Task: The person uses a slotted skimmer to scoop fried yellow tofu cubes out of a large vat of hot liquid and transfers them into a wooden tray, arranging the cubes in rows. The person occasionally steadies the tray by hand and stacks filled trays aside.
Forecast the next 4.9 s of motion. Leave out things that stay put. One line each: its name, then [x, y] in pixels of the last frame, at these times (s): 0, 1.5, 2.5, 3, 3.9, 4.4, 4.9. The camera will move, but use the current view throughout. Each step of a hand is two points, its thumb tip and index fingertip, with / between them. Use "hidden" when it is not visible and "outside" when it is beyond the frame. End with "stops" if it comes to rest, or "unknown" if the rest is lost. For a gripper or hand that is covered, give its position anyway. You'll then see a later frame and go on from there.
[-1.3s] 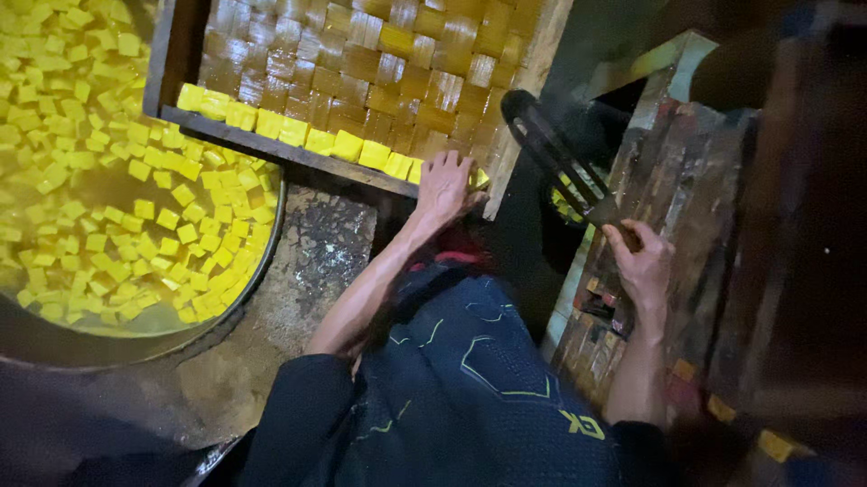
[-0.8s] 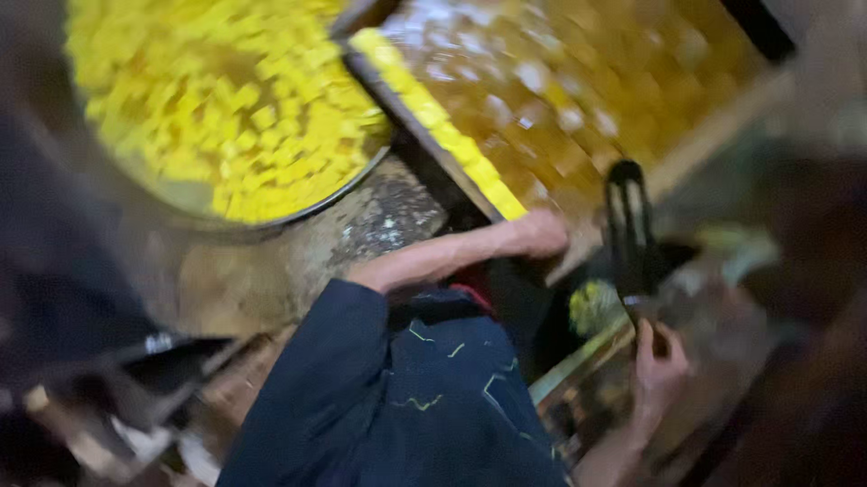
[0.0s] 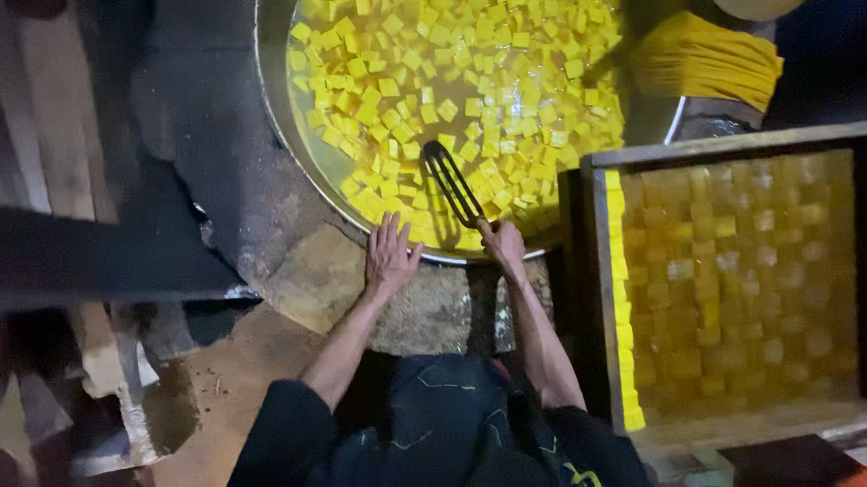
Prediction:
black slotted skimmer: [455, 185] [643, 268] [651, 256] [473, 196] [457, 148] [471, 121] [454, 71]
row of yellow tofu cubes: hidden hidden hidden hidden [459, 145] [466, 107] [458, 42]
left hand: [422, 244]/[406, 221] [553, 219]/[556, 196] [454, 195]/[450, 181] [410, 250]/[394, 231] [409, 254]/[396, 235] [406, 255]/[395, 238] [395, 244]/[383, 230]
right hand: [477, 217]/[485, 232] [609, 346]/[626, 333] [599, 327]/[581, 329] [485, 228]/[496, 238] [468, 202]/[465, 216] [484, 162]/[498, 170] [472, 153]/[464, 159]

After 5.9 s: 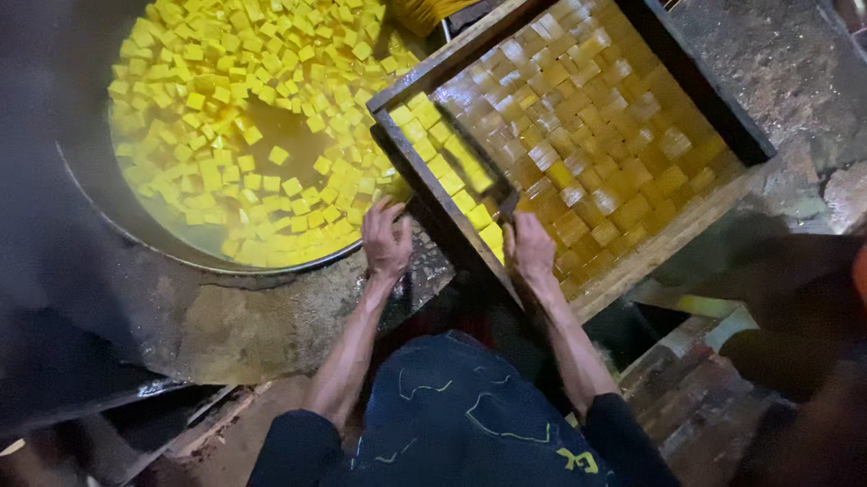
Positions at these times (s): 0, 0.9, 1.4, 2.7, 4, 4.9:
black slotted skimmer: [478, 160] [438, 128] [312, 157] [277, 98] [556, 271] [372, 173]
row of yellow tofu cubes: hidden hidden hidden [268, 79] [516, 242] [509, 228]
left hand: [406, 223]/[400, 207] [391, 164]/[374, 141] [302, 257]/[280, 245] [301, 270]/[284, 260] [491, 223]/[498, 207] [316, 254]/[298, 245]
right hand: [506, 227]/[514, 220] [464, 207]/[460, 204] [325, 173]/[348, 177] [287, 152]/[297, 155] [591, 343]/[606, 338] [434, 242]/[432, 243]

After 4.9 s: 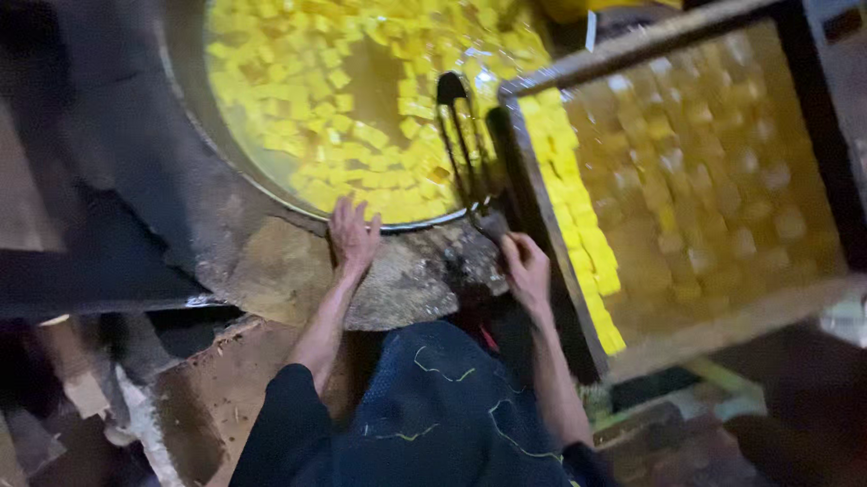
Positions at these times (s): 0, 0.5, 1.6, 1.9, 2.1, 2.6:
black slotted skimmer: [466, 152] [389, 164] [400, 100] [387, 82] [378, 85] [352, 30]
pair of yellow tofu cubes: hidden hidden hidden [367, 46] [361, 51] [339, 1]
left hand: [380, 213]/[365, 198] [394, 233]/[378, 215] [389, 241]/[375, 227] [390, 242]/[375, 228] [389, 242]/[375, 230] [382, 240]/[370, 227]
right hand: [506, 242]/[500, 240] [407, 193]/[419, 205] [403, 135]/[416, 150] [396, 114]/[413, 119] [389, 112]/[405, 121] [374, 87]/[381, 98]

